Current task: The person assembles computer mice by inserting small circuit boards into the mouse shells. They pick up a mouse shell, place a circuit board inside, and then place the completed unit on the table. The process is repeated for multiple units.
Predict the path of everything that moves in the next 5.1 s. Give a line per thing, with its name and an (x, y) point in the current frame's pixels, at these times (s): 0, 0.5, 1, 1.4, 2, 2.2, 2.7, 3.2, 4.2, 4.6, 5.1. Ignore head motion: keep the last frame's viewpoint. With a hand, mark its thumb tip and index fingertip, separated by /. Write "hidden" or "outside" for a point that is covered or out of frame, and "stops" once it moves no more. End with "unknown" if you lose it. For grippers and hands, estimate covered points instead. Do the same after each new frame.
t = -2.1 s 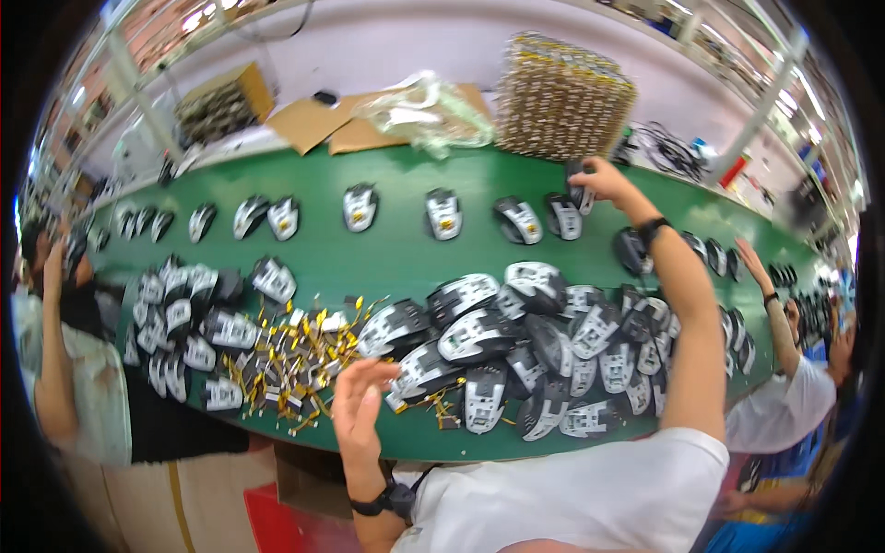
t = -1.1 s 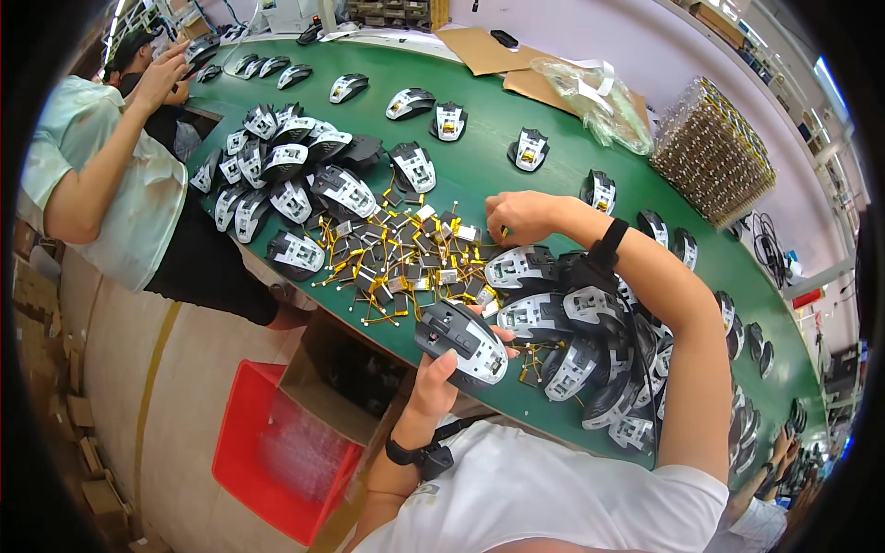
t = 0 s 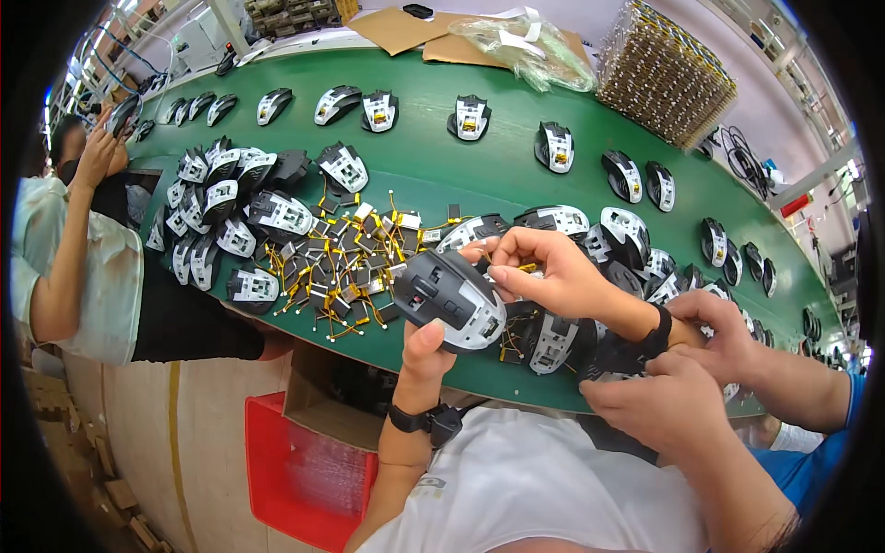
black and silver mouse shell: (449, 300) (474, 317) (473, 318) (479, 286) (497, 297) (504, 297) (513, 285) (527, 279) (545, 290) (528, 281) (521, 281)
small battery with yellow tape and wires: (530, 267) (559, 270) hidden hidden hidden hidden hidden hidden hidden hidden hidden
left hand: (434, 325)/(473, 250) (479, 356)/(494, 258) (477, 352)/(500, 261) (409, 268)/(477, 217) (431, 260)/(505, 238) (444, 256)/(510, 239) (459, 250)/(518, 235) (484, 244)/(542, 238) (502, 250)/(557, 246) (489, 248)/(536, 237) (481, 251)/(528, 235)
right hand: (499, 274)/(504, 277) (515, 275)/(526, 262) (532, 274)/(536, 261) (540, 317)/(545, 305) (551, 339)/(547, 326) (554, 335)/(555, 319) (553, 324)/(554, 310) (571, 316)/(575, 305) (582, 328)/(584, 316) (568, 316)/(572, 305) (568, 335)/(559, 315)

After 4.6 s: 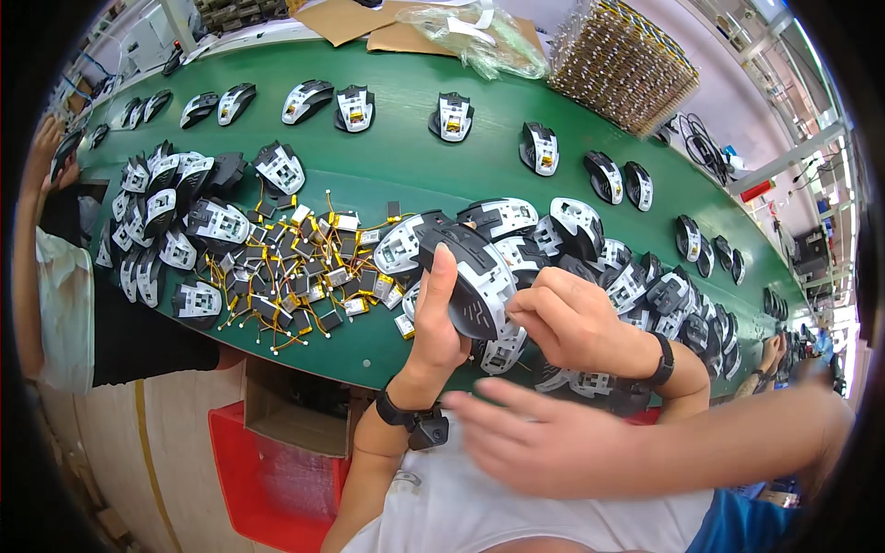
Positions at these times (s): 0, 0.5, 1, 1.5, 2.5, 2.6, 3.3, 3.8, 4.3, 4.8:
black and silver mouse shell: (470, 281) (462, 282) (432, 302) (437, 323) (435, 293) (433, 292) (435, 341) (444, 336) (435, 301) (423, 291)
small battery with yellow tape and wires: hidden hidden hidden hidden (498, 312) (495, 315) hidden hidden (522, 284) (470, 322)
left hand: (425, 248)/(477, 233) (415, 252)/(467, 231) (363, 343)/(400, 220) (417, 393)/(395, 241) (367, 293)/(431, 229) (369, 291)/(433, 229) (423, 433)/(379, 265) (445, 416)/(392, 256) (377, 325)/(411, 237) (359, 273)/(420, 232)
right hand: (516, 316)/(519, 304) (518, 335)/(506, 316) (492, 333)/(476, 329) (484, 341)/(477, 350) (509, 332)/(509, 296) (506, 335)/(508, 303) (477, 352)/(462, 333) (480, 351)/(461, 335) (507, 319)/(518, 289) (492, 340)/(477, 312)

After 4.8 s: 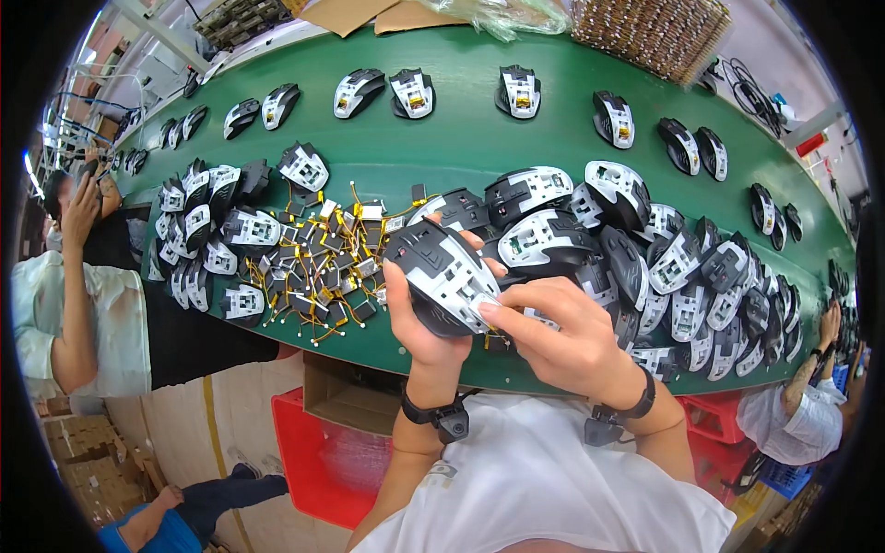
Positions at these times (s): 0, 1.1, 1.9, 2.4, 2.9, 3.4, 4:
black and silver mouse shell: (442, 279) (475, 298) (458, 282) (442, 277) (451, 278) (463, 274) (465, 233)
small battery with yellow tape and wires: (489, 312) (507, 336) (497, 304) (476, 287) (484, 302) (493, 302) (460, 263)
left hand: (373, 267)/(436, 217) (410, 275)/(488, 229) (391, 270)/(455, 222) (375, 268)/(433, 222) (377, 274)/(439, 214) (390, 269)/(451, 206) (407, 195)/(451, 182)
right hand: (519, 329)/(492, 302) (519, 342)/(523, 325) (510, 324)/(511, 311) (508, 344)/(493, 302) (520, 336)/(504, 314) (525, 331)/(508, 310) (557, 346)/(542, 303)

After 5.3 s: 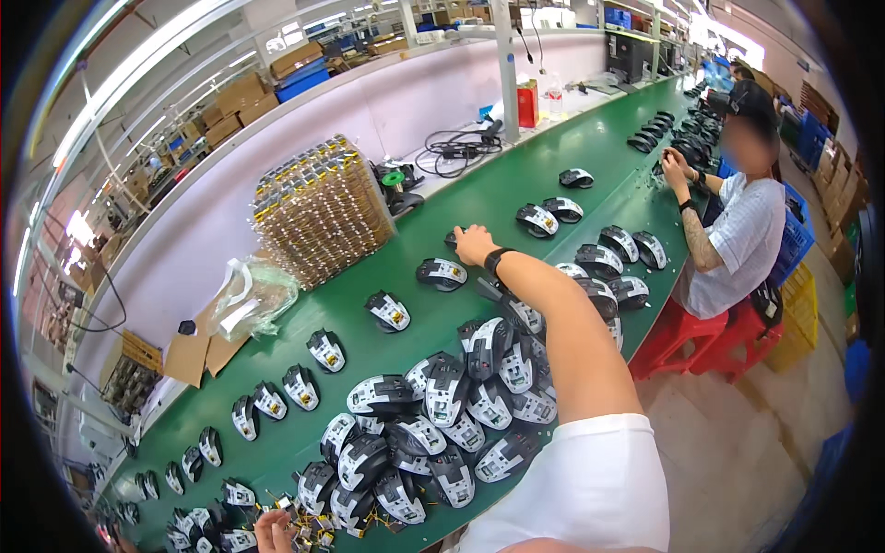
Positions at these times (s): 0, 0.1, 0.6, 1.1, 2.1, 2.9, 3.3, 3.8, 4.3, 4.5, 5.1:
black and silver mouse shell: (456, 241) (458, 233) (389, 534) outside outside outside outside outside (323, 551) outside outside
small battery with yellow tape and wires: hidden hidden hidden (294, 510) (306, 519) (336, 516) (347, 518) (344, 513) (346, 494) (346, 487) hidden
small battery with yellow tape and wires: hidden hidden hidden hidden (324, 528) (332, 535) (340, 537) hidden hidden hidden (319, 541)
left hand: (269, 524)/(268, 511) (282, 532)/(279, 516) (386, 550)/(388, 502) outside/(376, 538) outside/(325, 522) outside/(339, 521) outside/(340, 538) outside/(362, 525) (346, 552)/(319, 530) (342, 551)/(303, 537) outside/(363, 533)
right hand: (457, 251)/(462, 229) (451, 240)/(455, 221) (437, 552)/(378, 525) (313, 511)/(306, 511) (284, 500)/(294, 503) (318, 500)/(323, 500) (331, 502)/(332, 501) (346, 519)/(330, 506) (346, 499)/(340, 491) (350, 501)/(347, 486) (378, 531)/(385, 529)

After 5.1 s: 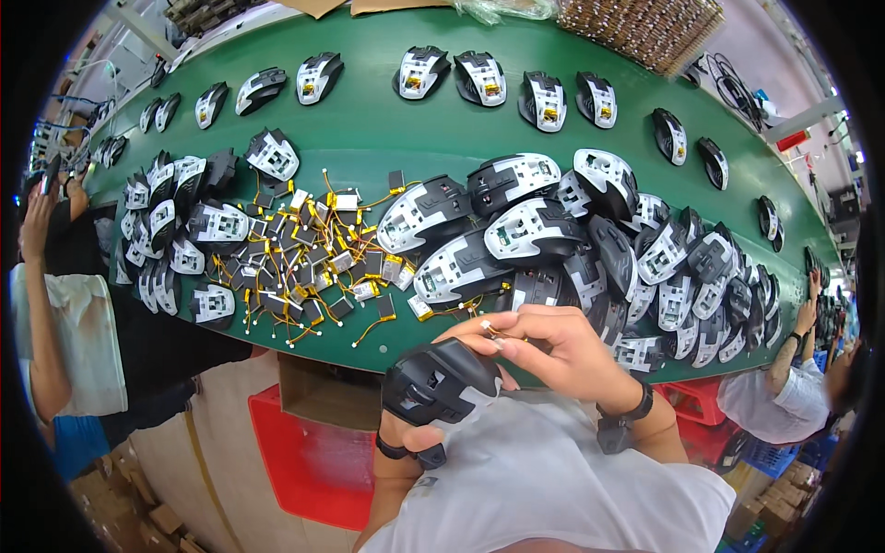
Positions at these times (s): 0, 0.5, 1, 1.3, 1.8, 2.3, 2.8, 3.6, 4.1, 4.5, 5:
black and silver mouse shell: (440, 383) (449, 378) (413, 350) (417, 318) (442, 314) (437, 306) (431, 307) (425, 327) (427, 320) (424, 303) (397, 300)
small battery with yellow tape and wires: hidden hidden hidden hidden hidden hidden hidden hidden hidden (521, 296) (477, 324)
left hand: (426, 442)/(489, 341) (451, 428)/(489, 324) (395, 388)/(449, 297) (349, 320)/(428, 252) (384, 299)/(438, 244) (371, 294)/(449, 256) (382, 328)/(435, 247) (378, 374)/(392, 246) (375, 358)/(396, 242) (355, 325)/(401, 239) (341, 341)/(369, 236)
right hand: (504, 348)/(504, 347) (507, 337)/(504, 307) (508, 330)/(497, 313) (501, 346)/(498, 329) (519, 361)/(504, 341) (513, 356)/(502, 337) (510, 359)/(508, 339) (485, 358)/(475, 365) (493, 359)/(475, 355) (520, 309)/(495, 286) (473, 334)/(471, 316)

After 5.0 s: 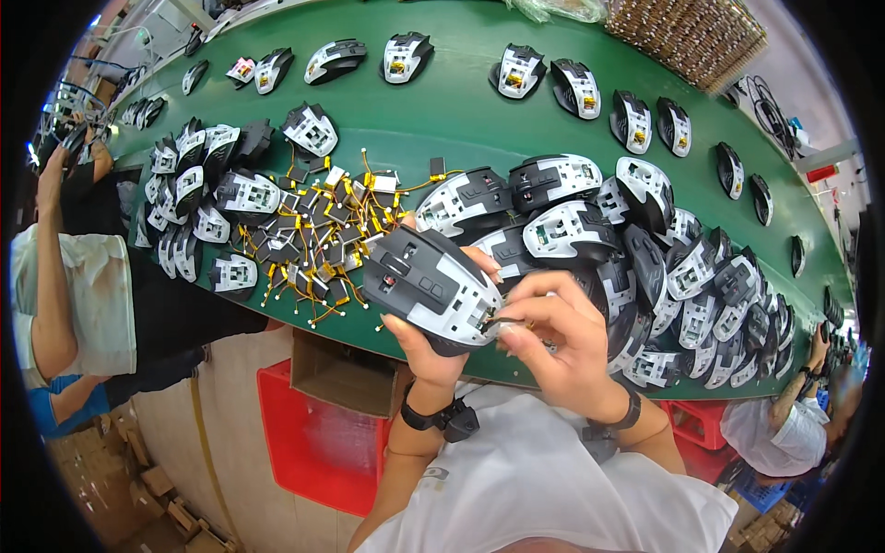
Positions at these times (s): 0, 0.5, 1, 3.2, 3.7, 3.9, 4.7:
black and silver mouse shell: (431, 289) (427, 302) (432, 298) (436, 279) (480, 289) (468, 284) (454, 50)
small battery with yellow tape and wires: (509, 321) (495, 317) (493, 319) (476, 313) (518, 325) (507, 321) hidden
left hand: (371, 326)/(407, 221) (382, 367)/(385, 239) (379, 344)/(400, 233) (382, 278)/(452, 224) (418, 285)/(491, 235) (409, 278)/(482, 232) (507, 79)/(493, 52)
right hand: (503, 330)/(503, 312) (505, 307)/(514, 309) (497, 310)/(513, 316) (521, 345)/(488, 328) (535, 339)/(516, 327) (545, 334)/(528, 312) (658, 328)/(658, 320)

